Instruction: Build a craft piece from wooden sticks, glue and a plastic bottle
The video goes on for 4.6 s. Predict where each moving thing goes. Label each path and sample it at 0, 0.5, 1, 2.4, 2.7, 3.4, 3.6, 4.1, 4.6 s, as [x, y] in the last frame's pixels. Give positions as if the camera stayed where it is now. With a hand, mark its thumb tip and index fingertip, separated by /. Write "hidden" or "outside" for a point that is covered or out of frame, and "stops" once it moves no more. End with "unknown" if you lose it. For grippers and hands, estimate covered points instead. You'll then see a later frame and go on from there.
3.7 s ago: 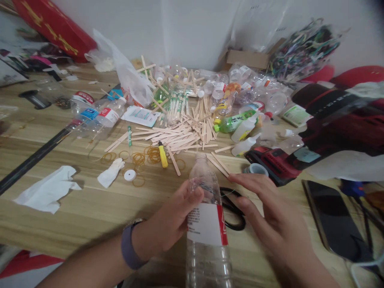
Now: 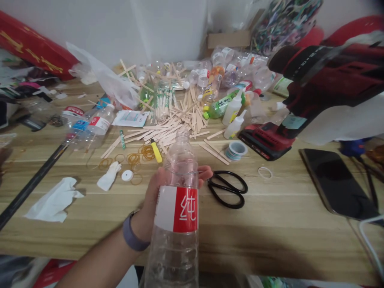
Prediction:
clear plastic bottle with red and white label: [177, 210] [181, 208] [183, 212] [179, 203] [178, 201] [182, 206] [183, 208] [185, 206] [187, 205]
left hand: [167, 161]/[197, 164] [167, 162]/[198, 164] [175, 173]/[191, 161] [179, 165]/[196, 162] [176, 161]/[194, 160] [188, 178]/[198, 169] [190, 175]/[198, 168] [191, 177]/[193, 163] [182, 169]/[190, 159]

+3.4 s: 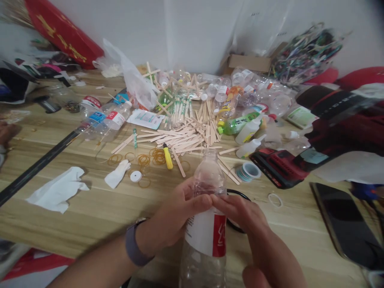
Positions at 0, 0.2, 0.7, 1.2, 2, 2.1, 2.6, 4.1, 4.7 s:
left hand: [218, 198]/[221, 187] [217, 194]/[220, 187] [218, 196]/[213, 179] [205, 184]/[209, 174] [211, 186]/[207, 175] [214, 194]/[208, 174] [216, 195]/[211, 179] [216, 200]/[205, 177] [218, 201]/[207, 178]
right hand: [237, 281]/[236, 194] [259, 268]/[239, 195] [224, 241]/[212, 216] [221, 234]/[215, 215] [218, 227]/[213, 207] [217, 228]/[212, 207] [226, 219]/[220, 204] [227, 204]/[223, 206] [229, 202]/[228, 213]

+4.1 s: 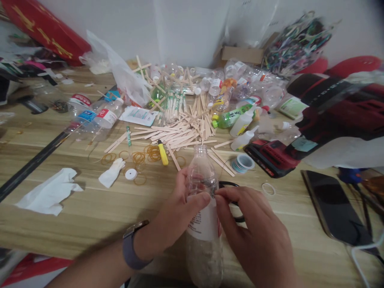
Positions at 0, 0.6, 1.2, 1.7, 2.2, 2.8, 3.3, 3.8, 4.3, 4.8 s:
clear plastic bottle with red and white label: [203, 216] [204, 218] [198, 223] [201, 221] [203, 221] [204, 222] [204, 223] [205, 225] [202, 230] [193, 240]
left hand: [210, 192]/[199, 170] [212, 193]/[201, 171] [205, 188]/[204, 173] [202, 181]/[203, 168] [208, 195]/[201, 169] [207, 194]/[204, 170] [211, 198]/[203, 170] [211, 197]/[204, 171] [218, 200]/[208, 173] [219, 220]/[224, 188]
right hand: [220, 195]/[216, 197] [222, 193]/[221, 203] [220, 214]/[209, 199] [213, 221]/[207, 196] [223, 209]/[219, 210] [224, 205]/[217, 197] [226, 204]/[222, 211] [229, 202]/[227, 212] [222, 206]/[220, 217] [250, 202]/[247, 188]

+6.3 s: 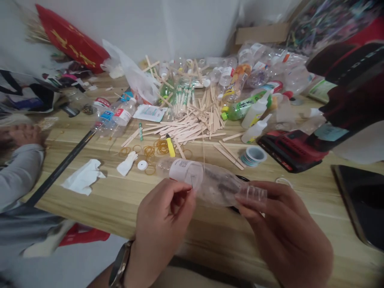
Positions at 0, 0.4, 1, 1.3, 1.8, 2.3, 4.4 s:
clear plastic bottle with red and white label: [207, 182] [207, 182] [209, 181] [210, 181] [208, 182] [210, 181] [184, 207]
black scissors: [233, 190] [233, 190] [233, 190] [233, 190] [233, 190] [233, 190] [323, 235]
left hand: [188, 190]/[191, 192] [183, 187]/[188, 194] [186, 187]/[192, 189] [184, 186]/[190, 192] [182, 194]/[187, 203] [189, 191]/[185, 197] [190, 182]/[195, 180]
right hand: [242, 202]/[235, 201] [239, 203]/[234, 202] [242, 201]/[238, 202] [241, 202]/[237, 201] [245, 200]/[241, 200] [245, 200]/[242, 200] [330, 222]/[301, 209]

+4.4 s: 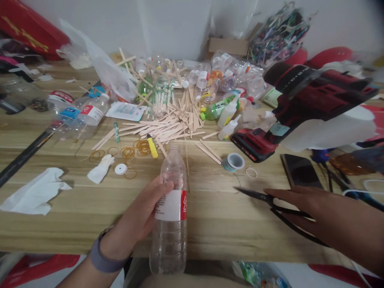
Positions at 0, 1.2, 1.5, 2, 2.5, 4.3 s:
clear plastic bottle with red and white label: [171, 206] [177, 214] [180, 202] [173, 186] [173, 184] [177, 208]
black scissors: [279, 208] [233, 202] [229, 206] [225, 209] [245, 218] [246, 224]
left hand: [176, 180]/[180, 178] [183, 182]/[188, 176] [177, 179]/[174, 163] [183, 188]/[157, 163] [198, 209]/[144, 171] [177, 195]/[154, 159]
right hand: [283, 197]/[264, 190] [228, 210]/[220, 185] [221, 213]/[220, 191] [212, 213]/[217, 197] [222, 217]/[225, 213] [231, 218]/[224, 212]

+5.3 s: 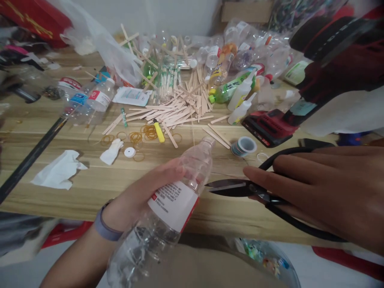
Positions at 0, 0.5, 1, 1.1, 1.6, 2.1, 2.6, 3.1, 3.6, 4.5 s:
clear plastic bottle with red and white label: [168, 212] [166, 214] [164, 216] [165, 216] [169, 207] [175, 199] [177, 198] [176, 198] [176, 200] [176, 208]
black scissors: [258, 193] [260, 188] [256, 195] [255, 195] [247, 201] [243, 191] [244, 191] [248, 194] [248, 194] [248, 199]

